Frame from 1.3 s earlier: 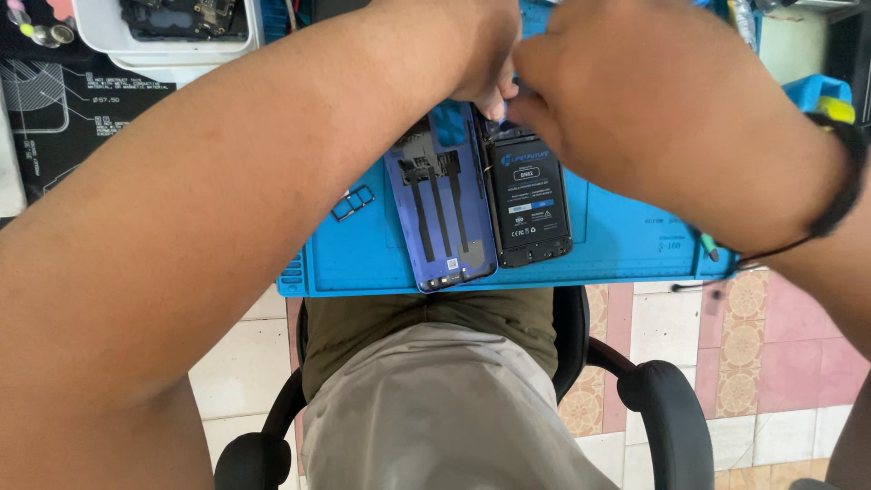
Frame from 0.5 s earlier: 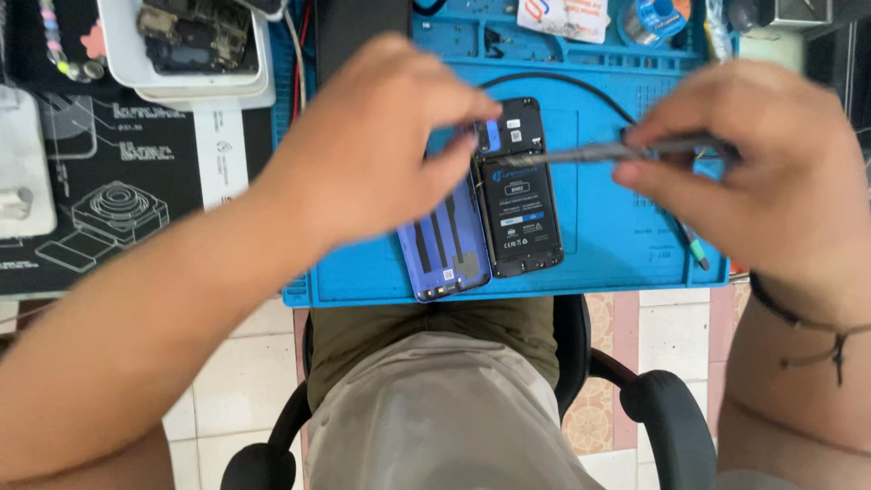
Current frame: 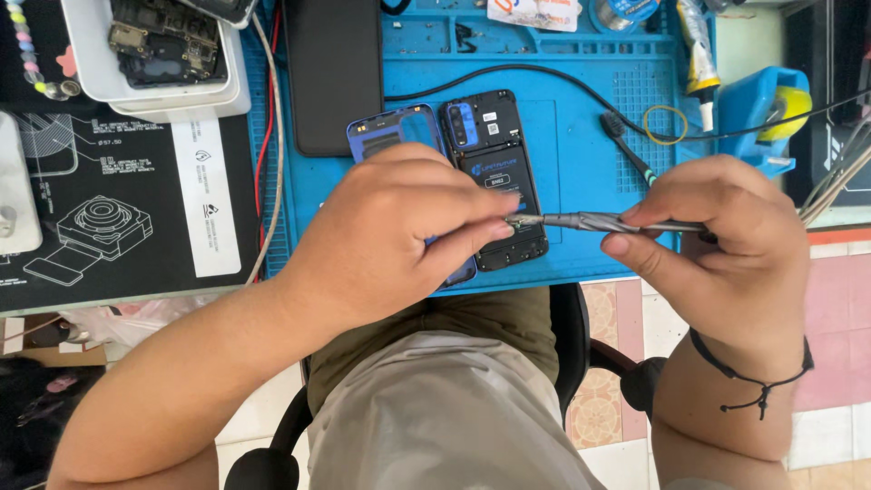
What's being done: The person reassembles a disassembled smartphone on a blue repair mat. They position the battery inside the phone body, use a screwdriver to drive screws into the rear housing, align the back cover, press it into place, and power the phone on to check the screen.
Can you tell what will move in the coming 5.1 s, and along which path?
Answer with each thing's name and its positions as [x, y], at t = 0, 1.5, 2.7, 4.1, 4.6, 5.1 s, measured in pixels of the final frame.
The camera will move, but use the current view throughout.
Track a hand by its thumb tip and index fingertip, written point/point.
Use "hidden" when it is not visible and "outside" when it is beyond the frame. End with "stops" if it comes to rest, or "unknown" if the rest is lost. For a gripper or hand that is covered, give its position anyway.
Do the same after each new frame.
gray precision screwdriver: [610, 223] [578, 243] [610, 78] [543, 58] [537, 72] [539, 73]
left hand: [500, 236]/[502, 209] [494, 237]/[490, 218] [523, 162]/[497, 106] [518, 158]/[488, 95] [519, 159]/[484, 102] [519, 152]/[494, 91]
right hand: [605, 244]/[644, 212] [583, 259]/[608, 243] [625, 80]/[629, 63] [537, 82]/[548, 27] [531, 71]/[569, 23] [540, 78]/[565, 27]

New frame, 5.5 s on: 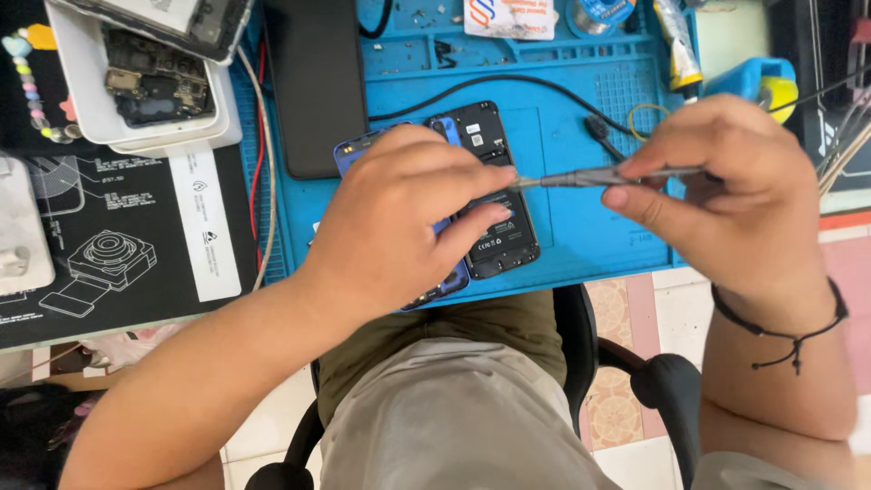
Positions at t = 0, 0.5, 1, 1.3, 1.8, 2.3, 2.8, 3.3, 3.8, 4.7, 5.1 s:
gray precision screwdriver: [610, 176] [611, 237] [587, 249] [568, 269] [575, 273] [579, 272] [576, 263] [516, 103] [487, 105] [475, 108] [471, 115]
left hand: [497, 217]/[502, 176] [518, 260]/[524, 231] [492, 266]/[484, 250] [484, 292]/[471, 279] [489, 301]/[474, 282] [490, 301]/[475, 288] [487, 287]/[475, 231] [480, 232]/[439, 160] [475, 234]/[436, 169] [467, 234]/[431, 168] [478, 222]/[432, 168]
right hand: [605, 196]/[636, 164] [613, 257]/[631, 242] [594, 269]/[627, 241] [580, 284]/[602, 258] [586, 286]/[604, 257] [590, 280]/[604, 260] [599, 258]/[606, 241] [530, 107]/[543, 91] [499, 99]/[511, 81] [474, 106]/[504, 68] [473, 105]/[502, 66]

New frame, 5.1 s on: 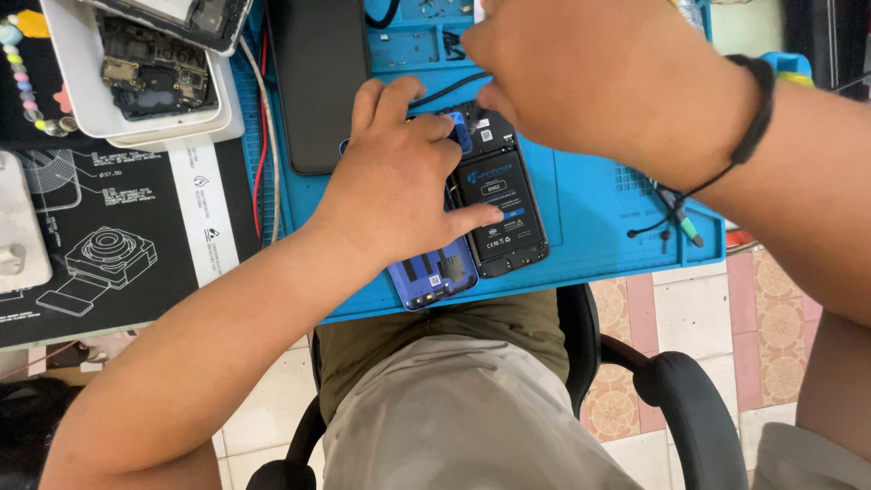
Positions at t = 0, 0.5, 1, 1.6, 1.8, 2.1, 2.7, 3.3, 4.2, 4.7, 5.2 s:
gray precision screwdriver: [485, 112] [599, 131] [598, 228] [558, 263] [556, 270] [649, 179] [493, 66] [453, 54] [454, 56] [585, 182] [594, 231]
left hand: [488, 220]/[441, 165] [477, 194]/[465, 157] [511, 249]/[502, 232] [479, 279]/[479, 263] [485, 282]/[483, 263] [476, 242]/[451, 159] [481, 224]/[446, 155] [489, 232]/[442, 160] [490, 224]/[444, 160] [485, 227]/[478, 198] [507, 255]/[504, 235]
right hand: [486, 101]/[518, 61] [609, 143]/[617, 115] [610, 234]/[618, 217] [587, 262]/[573, 256] [589, 264]/[573, 260] [657, 198]/[676, 179] [498, 82]/[506, 55] [452, 72]/[476, 34] [460, 81]/[480, 38] [595, 191]/[611, 165] [603, 240]/[622, 215]

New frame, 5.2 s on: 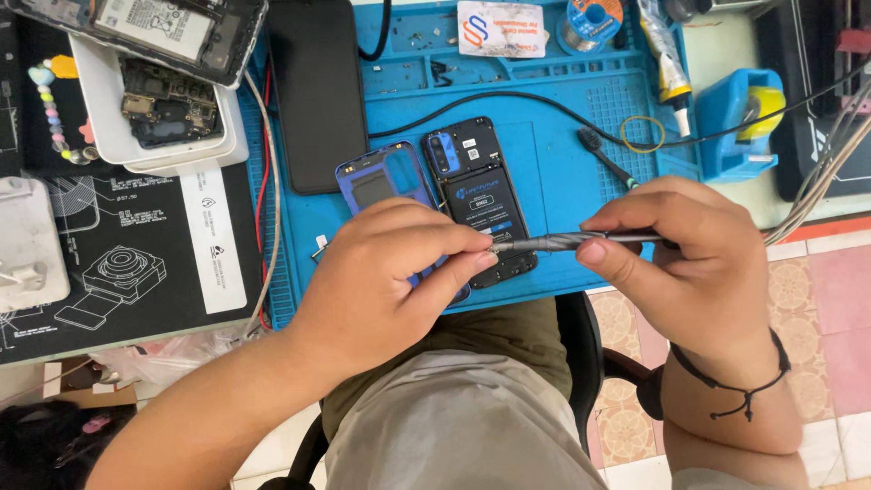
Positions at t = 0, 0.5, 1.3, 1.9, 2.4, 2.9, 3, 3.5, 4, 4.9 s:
gray precision screwdriver: [574, 241] [575, 255] [564, 273] [523, 107] [449, 99] [427, 115] [425, 121] [430, 118] [474, 161] [561, 244]
left hand: [486, 264]/[483, 245] [467, 269]/[462, 251] [468, 291]/[461, 275] [495, 270]/[455, 175] [501, 276]/[461, 174] [502, 271]/[461, 181] [501, 271]/[461, 182] [500, 269]/[463, 186] [496, 267]/[462, 193] [475, 274]/[472, 256]
right hand: [583, 250]/[600, 225] [590, 264]/[604, 245] [577, 272]/[588, 267] [561, 113]/[563, 100] [459, 105]/[458, 85] [421, 92]/[428, 63] [421, 96]/[421, 63] [425, 113]/[450, 73] [436, 121]/[460, 82] [568, 263]/[584, 229]

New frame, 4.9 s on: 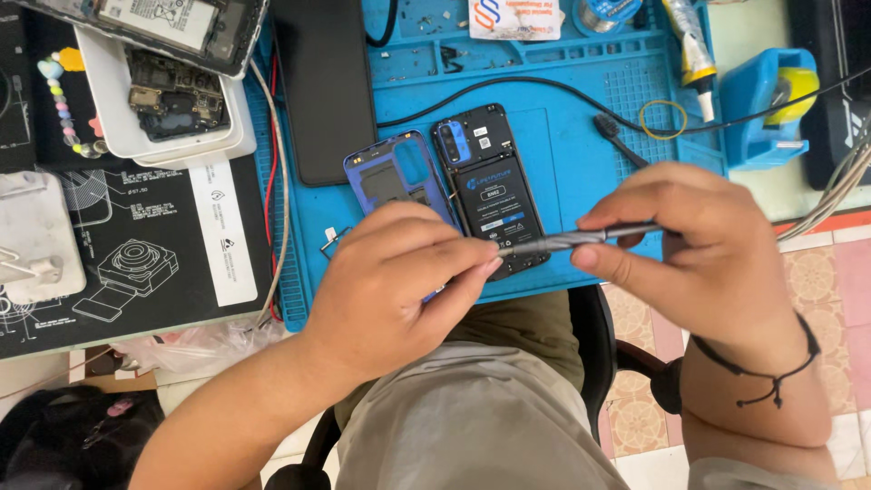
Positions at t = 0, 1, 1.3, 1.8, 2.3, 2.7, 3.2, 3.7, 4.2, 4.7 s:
gray precision screwdriver: [577, 238] [566, 285] [547, 136] [472, 105] [447, 93] [470, 90] [500, 86] [528, 81] [587, 175] [584, 170]
blue phone back cover: [401, 191] [401, 191] [401, 191] [401, 191] [401, 191] [401, 191] [401, 191] [401, 191] [401, 191] [408, 219]
left hand: [487, 271]/[484, 252] [482, 321]/[470, 279] [284, 190]/[273, 172] [197, 166]/[230, 184] [209, 173]/[236, 185] [213, 183]/[235, 194] unknown
right hand: [584, 258]/[601, 223] [578, 277]/[583, 267] [552, 148]/[561, 131] [479, 120]/[479, 101] [428, 104]/[436, 74] [431, 113]/[436, 73] [456, 120]/[469, 84] [545, 93]/[546, 82] [576, 215]/[579, 210] [457, 316]/[438, 305]

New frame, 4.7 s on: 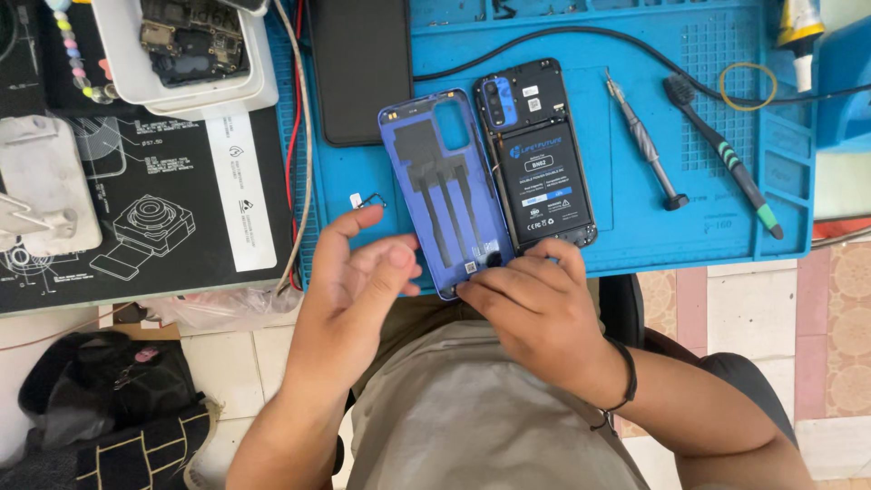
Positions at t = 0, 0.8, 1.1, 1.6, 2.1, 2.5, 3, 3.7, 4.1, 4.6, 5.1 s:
black smartphone body with battery: [536, 158] [536, 158] [536, 158] [523, 165] [526, 191] [515, 231] [487, 209] [510, 391] [519, 414] [517, 410] [480, 381]
blue phone back cover: [445, 193] [469, 172] [465, 175] [466, 179] [490, 201] [507, 232] [444, 205] [518, 326] [532, 362] stops
left hand: [397, 257]/[383, 215] [481, 244]/[453, 178] [475, 239]/[452, 176] [477, 250]/[455, 178] [505, 295]/[477, 186] [522, 346]/[498, 227] [478, 281]/[465, 223] [496, 342]/[504, 318] [512, 375]/[513, 359] [506, 389]/[512, 348] [475, 363]/[468, 315]
right hand: [486, 298]/[467, 286] [528, 262]/[540, 227] [540, 217]/[599, 128] [549, 212]/[550, 177] [539, 246]/[544, 195] [529, 326]/[526, 232] [498, 284]/[505, 235] [542, 351]/[535, 322] [560, 381]/[555, 356] [558, 381]/[561, 349] [495, 380]/[549, 381]

